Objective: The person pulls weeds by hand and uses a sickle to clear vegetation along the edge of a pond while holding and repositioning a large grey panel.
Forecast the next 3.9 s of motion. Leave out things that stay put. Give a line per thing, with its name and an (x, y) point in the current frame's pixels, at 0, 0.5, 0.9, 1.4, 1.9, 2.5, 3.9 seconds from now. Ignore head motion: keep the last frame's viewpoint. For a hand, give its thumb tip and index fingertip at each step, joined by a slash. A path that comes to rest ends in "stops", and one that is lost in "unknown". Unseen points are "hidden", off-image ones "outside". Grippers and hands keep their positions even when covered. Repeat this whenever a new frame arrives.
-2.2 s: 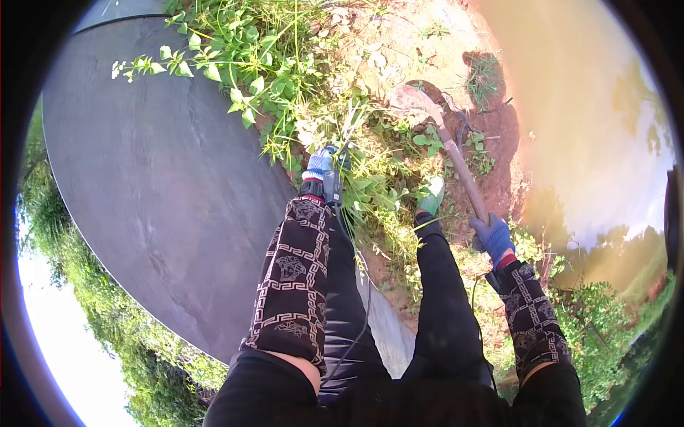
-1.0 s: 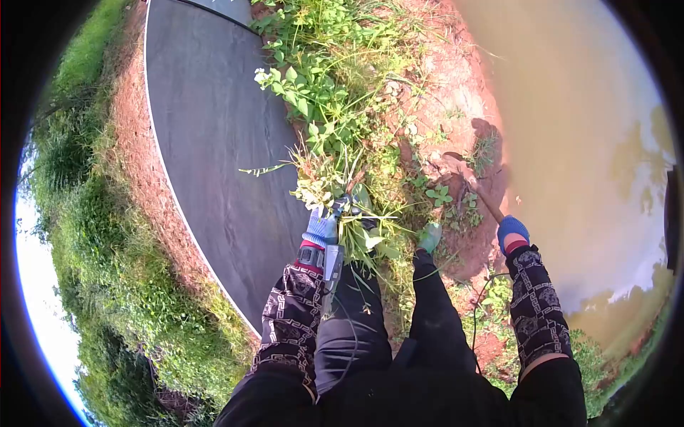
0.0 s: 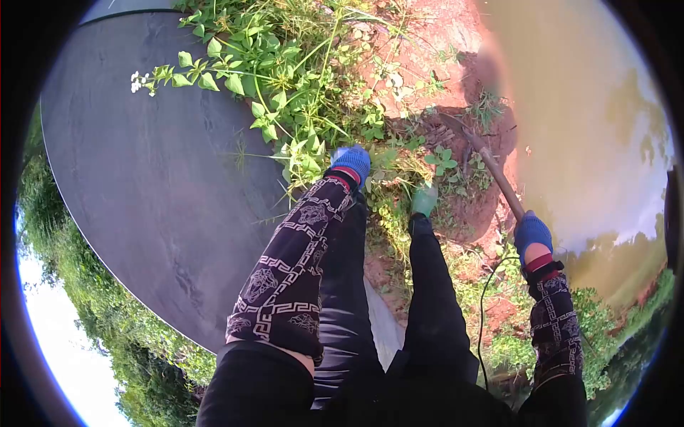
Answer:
sickle with wooden handle: (491, 163) (490, 169) (488, 167) (407, 105) (398, 124) (405, 121) (368, 89)
bunch of grass and leafy weeds: (312, 171) (298, 150) (295, 152) (292, 156) (287, 155) (288, 119) (273, 149)
left hand: (359, 166)/(356, 157) (334, 126)/(329, 123) (333, 128)/(329, 129) (332, 138)/(329, 138) (330, 144)/(327, 143) (324, 97)/(320, 85) (304, 123)/(302, 126)
right hand: (521, 224)/(527, 224) (515, 232)/(523, 231) (510, 231)/(516, 233) (412, 168)/(416, 173) (417, 192)/(423, 193) (424, 183)/(430, 185) (386, 147)/(394, 149)

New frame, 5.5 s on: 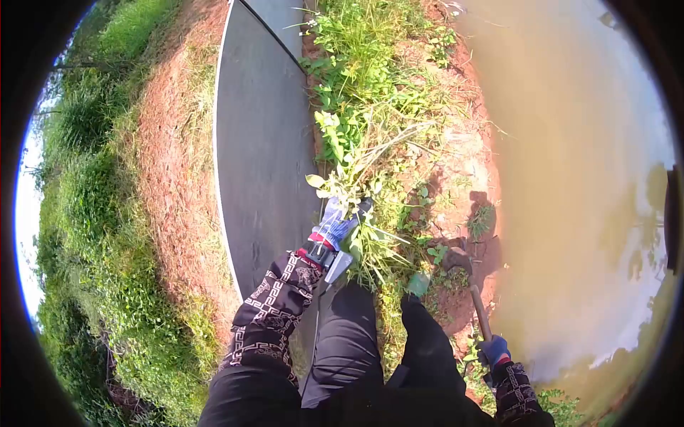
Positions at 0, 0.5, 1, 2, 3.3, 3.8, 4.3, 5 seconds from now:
sickle with wooden handle: (474, 294) hidden hidden (477, 305) (390, 200) (394, 196) (390, 213) (380, 198)

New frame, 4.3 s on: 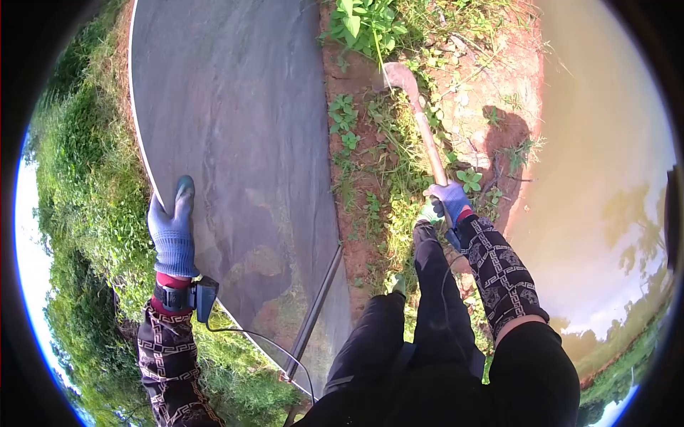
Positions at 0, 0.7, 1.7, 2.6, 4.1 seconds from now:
sickle with wooden handle: (421, 122) (410, 98) (401, 171) (410, 86) (506, 144)
right hand: (430, 188)/(429, 193) (419, 171)/(420, 174) (425, 218)/(430, 219) (416, 159)/(416, 163) (505, 203)/(510, 204)

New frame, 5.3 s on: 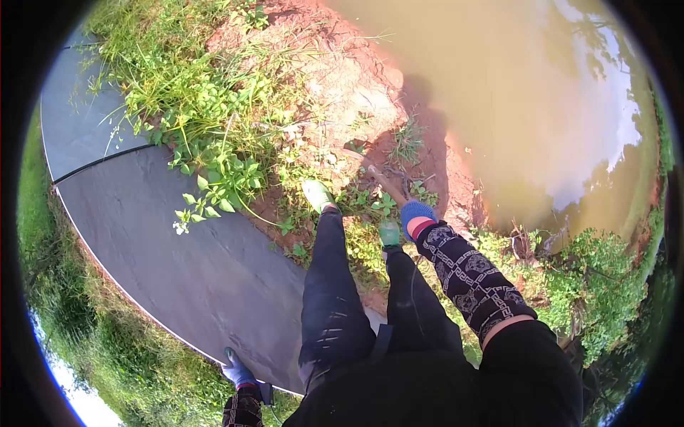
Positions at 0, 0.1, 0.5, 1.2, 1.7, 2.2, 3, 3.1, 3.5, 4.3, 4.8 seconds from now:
sickle with wooden handle: (382, 179) (380, 179) (381, 184) (382, 176) (384, 173) (362, 159) (349, 130) (371, 112) (353, 137) (307, 144) (290, 146)
left hand: (229, 349)/(225, 349) (228, 349)/(225, 348) (229, 348)/(224, 349) (227, 349)/(222, 349) (231, 346)/(223, 350) (291, 176)/(288, 178) (287, 158)/(283, 157) (286, 152)/(284, 147) (278, 139)/(272, 141) (267, 187)/(264, 189) (247, 166)/(244, 165)
right hand: (406, 210)/(410, 212) (404, 213)/(407, 215) (402, 217)/(405, 218) (415, 207)/(418, 206) (418, 217)/(424, 211) (400, 206)/(402, 204) (384, 167)/(387, 160) (385, 170)/(387, 167) (363, 192)/(365, 190) (338, 180)/(348, 175) (323, 179)/(330, 174)

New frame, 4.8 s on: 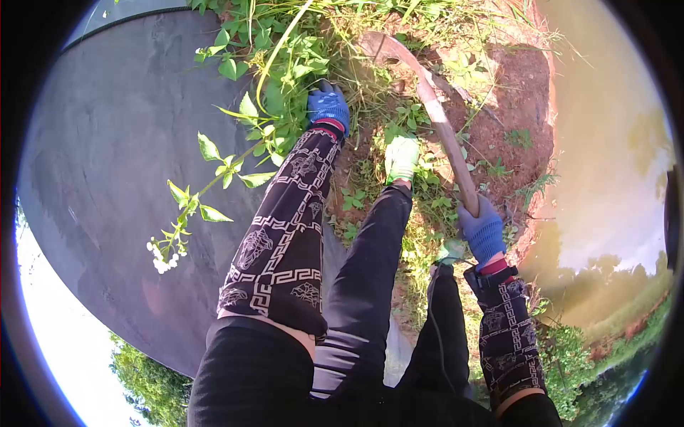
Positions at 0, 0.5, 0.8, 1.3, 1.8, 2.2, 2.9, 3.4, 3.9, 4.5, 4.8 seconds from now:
sickle with wooden handle: (436, 115) (373, 73) (393, 135) (365, 126) (365, 126) (389, 164) (461, 120) (448, 138) (407, 87) (345, 11) (406, 89)
bunch of weeds with white flowers: (276, 133) (283, 134) (281, 142) (281, 149) (313, 131) (322, 149) (314, 157) (296, 151) (278, 134) (253, 97) (253, 93)
left hand: (340, 95)/(333, 89) (313, 117)/(310, 118) (311, 119)/(309, 122) (316, 125)/(310, 127) (316, 133)/(313, 134) (321, 157)/(314, 156) (373, 141)/(376, 129) (344, 130)/(339, 130) (310, 118)/(311, 109) (299, 63)/(296, 65) (296, 68)/(293, 70)
right hand: (462, 207)/(470, 199) (412, 160)/(421, 164) (426, 202)/(432, 210) (400, 188)/(409, 191) (410, 196)/(420, 199) (429, 223)/(440, 221) (472, 216)/(479, 219) (466, 231)/(472, 236) (433, 177)/(443, 184) (394, 94)/(404, 102) (433, 167)/(442, 172)

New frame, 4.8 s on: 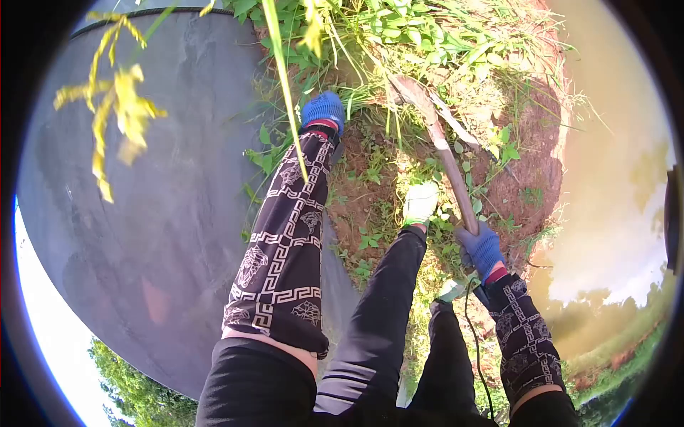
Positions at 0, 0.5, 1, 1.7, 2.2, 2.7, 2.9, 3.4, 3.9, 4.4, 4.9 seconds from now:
sickle with wooden handle: (441, 146) (402, 130) (426, 181) (525, 346) (513, 380) outside outside outside outside (487, 424) (481, 417)
bunch of weeds with white flowers: (291, 126) (295, 137) (336, 153) (328, 303) outside (100, 363) (119, 349) hidden hidden hidden hidden
left hand: (337, 105)/(331, 106) (336, 110)/(330, 110) (343, 158)/(337, 156) (329, 320)/(320, 293) outside (96, 374)/(92, 355) (127, 365)/(143, 349) (165, 375)/(156, 352) (168, 372)/(164, 362) (165, 366)/(165, 357) (170, 354)/(164, 341)
right hand: (456, 225)/(462, 229) (431, 205)/(441, 205) (450, 252)/(457, 253) (509, 410)/(515, 404) (496, 419)/(504, 416) outside/(514, 418) outside/(512, 422) outside outside outside outside

